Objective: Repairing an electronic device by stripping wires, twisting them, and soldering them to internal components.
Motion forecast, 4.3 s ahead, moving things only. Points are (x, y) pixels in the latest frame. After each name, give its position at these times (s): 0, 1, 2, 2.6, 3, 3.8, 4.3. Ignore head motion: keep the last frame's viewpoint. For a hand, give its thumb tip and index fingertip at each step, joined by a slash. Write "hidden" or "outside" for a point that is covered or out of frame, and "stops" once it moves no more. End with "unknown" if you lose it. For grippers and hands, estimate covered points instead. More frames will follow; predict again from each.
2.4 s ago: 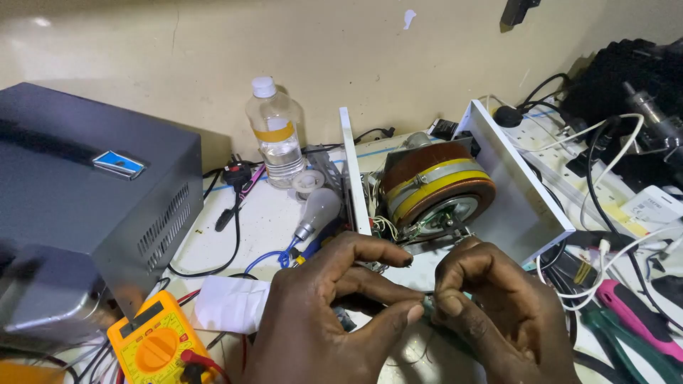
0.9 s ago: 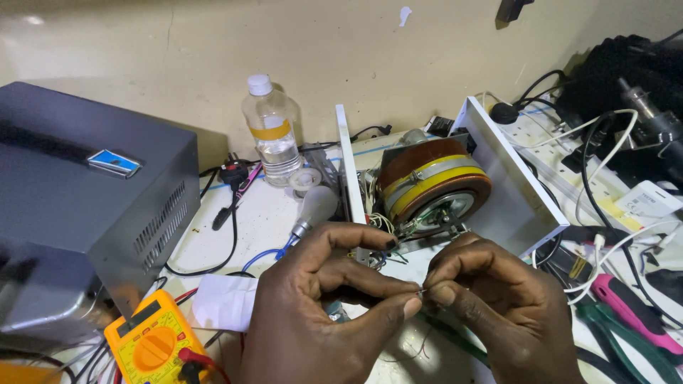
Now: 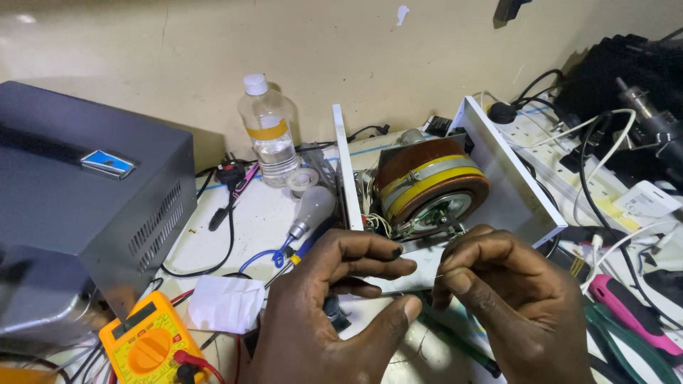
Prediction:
short thin wire: (440, 276) (420, 286) (442, 263) (435, 285) (430, 293) (433, 293) (434, 297)
small black insulation scrap: (397, 253) (388, 259) (355, 247) (390, 264) (383, 261) stops
left hand: (409, 306)/(394, 249) (410, 295)/(389, 261) (393, 272)/(353, 248) (425, 286)/(391, 262) (414, 283)/(380, 260) (422, 291)/(388, 265) (421, 289)/(385, 260)
right hand: (453, 276)/(449, 272) (434, 295)/(429, 284) (453, 282)/(459, 258) (437, 302)/(449, 274) (440, 310)/(452, 287) (442, 311)/(454, 295) (443, 309)/(450, 295)

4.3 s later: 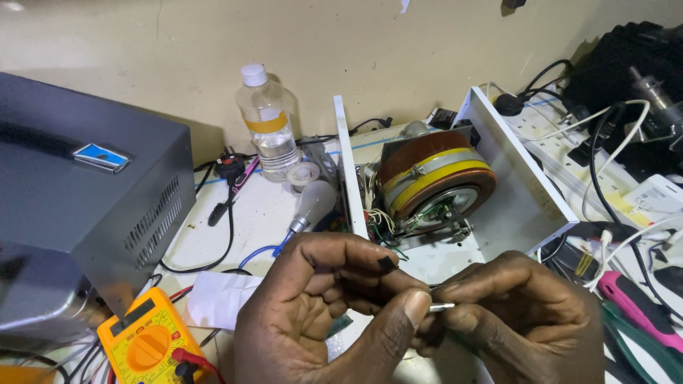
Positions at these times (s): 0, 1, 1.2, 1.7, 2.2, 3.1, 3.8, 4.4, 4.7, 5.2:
short thin wire: (438, 299) (441, 293) (441, 297) (440, 297) (439, 295) (433, 244) (431, 246) (419, 293) (421, 295) (434, 241)
small black insulation scrap: (385, 262) (387, 268) (400, 280) hidden hidden hidden hidden (412, 292) (415, 282) (415, 278)
left hand: (424, 292)/(386, 260) (416, 294)/(388, 264) (418, 297)/(399, 272) (414, 298)/(415, 280) (414, 294)/(430, 290) (385, 289)/(393, 286) (367, 325)/(390, 304) (399, 303)/(411, 294) (399, 298)/(415, 290) (410, 321)/(416, 284)
right hand: (447, 311)/(454, 296) (453, 303)/(461, 287) (452, 304)/(460, 288) (451, 303)/(464, 287) (453, 299)/(462, 284) (449, 253)/(459, 245) (448, 248)/(442, 242) (440, 289)/(429, 284) (412, 305)/(427, 281) (468, 255)/(443, 235)

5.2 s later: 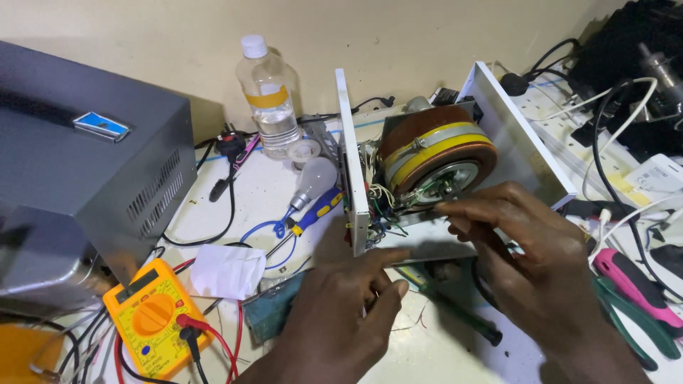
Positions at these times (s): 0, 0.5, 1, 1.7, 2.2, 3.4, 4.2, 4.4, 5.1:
short thin wire: (432, 209) (441, 217) (424, 219) (430, 242) (416, 258) (412, 257) (409, 261) (409, 261) (412, 266)
left hand: (407, 286)/(414, 253) (403, 298)/(403, 305) (393, 300)/(405, 304) (405, 270)/(397, 277) (409, 263)/(389, 258) (402, 264)/(375, 250) (406, 270)/(352, 258) (399, 272)/(356, 256) (403, 274)/(364, 263)
right hand: (465, 223)/(441, 203) (444, 233)/(460, 223) (438, 237)/(435, 225) (442, 253)/(435, 236) (429, 267)/(425, 256) (426, 256)/(422, 262) (424, 261)/(416, 264) (423, 271)/(418, 268) (422, 267)/(425, 272)

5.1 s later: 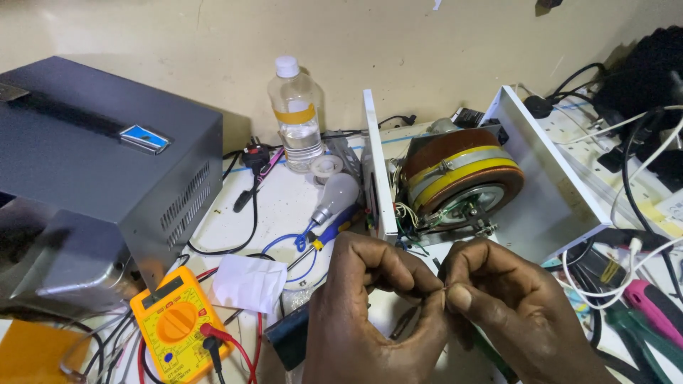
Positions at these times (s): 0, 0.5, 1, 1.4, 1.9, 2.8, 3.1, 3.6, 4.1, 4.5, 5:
short thin wire: (445, 288) (453, 286) (442, 286) (437, 280) (440, 284) (446, 280) (447, 282) (448, 270) (454, 278) stops
left hand: (439, 297)/(402, 284) (448, 295)/(417, 273) (446, 290)/(400, 266) (427, 281)/(392, 260) (428, 285)/(432, 238) (432, 283)/(436, 284) (434, 284)/(437, 294) (429, 272)/(431, 278) (443, 274)/(445, 289) (447, 289)/(447, 299) (443, 283)/(443, 293)
right hand: (453, 289)/(455, 295) (461, 288)/(463, 288) (446, 291)/(452, 292) (456, 300)/(449, 265) (453, 288)/(453, 287) (461, 277)/(461, 274) (461, 280)/(460, 276) (471, 279)/(467, 263) (466, 284)/(464, 277) (469, 286)/(465, 285) (465, 282)/(464, 280)

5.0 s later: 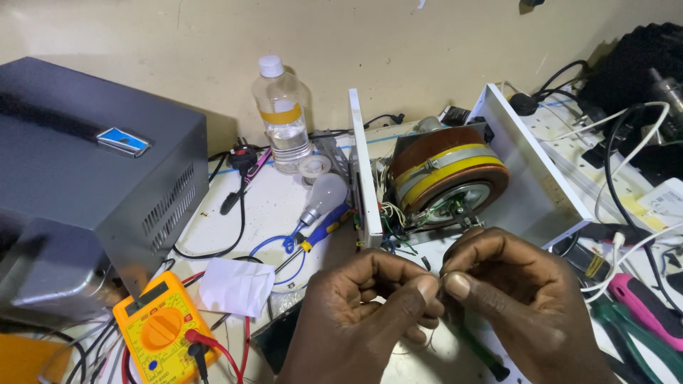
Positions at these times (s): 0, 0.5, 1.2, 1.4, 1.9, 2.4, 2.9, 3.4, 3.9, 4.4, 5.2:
short thin wire: (441, 279) (439, 278) (439, 280) (440, 281) (442, 283) (445, 285) (443, 284) (438, 288) (441, 278) (432, 283) (432, 291)
left hand: (431, 282)/(431, 292) (418, 275)/(420, 272) (419, 277)/(424, 277) (422, 281)/(424, 277) (424, 284)/(430, 282) (431, 287)/(438, 287) (428, 286)/(434, 286) (441, 299)/(435, 298) (409, 253)/(444, 290) (431, 293)/(452, 298) (437, 314)/(423, 302)
right hand: (453, 280)/(452, 278) (458, 283)/(457, 272) (465, 280)/(450, 279) (465, 283)/(453, 288) (466, 277)/(455, 290) (459, 272)/(456, 276) (457, 281)/(447, 275) (452, 280)/(444, 281) (463, 273)/(461, 277) (451, 280)/(440, 279) (443, 278)/(439, 282)

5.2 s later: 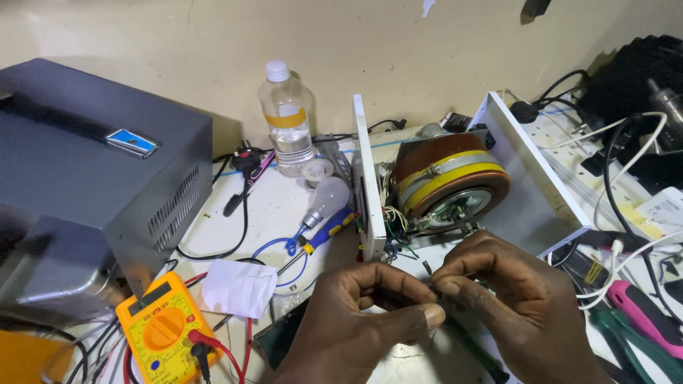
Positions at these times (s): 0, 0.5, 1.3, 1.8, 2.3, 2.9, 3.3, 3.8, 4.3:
short thin wire: (435, 292) (432, 286) (430, 284) (423, 286) (426, 283) (432, 272) (423, 284) (436, 302) (425, 317)
left hand: (440, 315)/(426, 303) (428, 298)/(429, 293) (419, 292)/(428, 295) (421, 297)/(411, 291) (415, 290)/(421, 298) (413, 290)/(409, 288) (418, 293)/(412, 293) (423, 312)/(424, 311) (399, 327)/(399, 331)
right hand: (447, 280)/(442, 283) (445, 279)/(441, 282) (444, 277)/(438, 283) (440, 276)/(436, 284) (443, 276)/(439, 283) (463, 261)/(460, 260) (436, 282)/(433, 285) (478, 261)/(456, 235) (465, 323)/(455, 304)

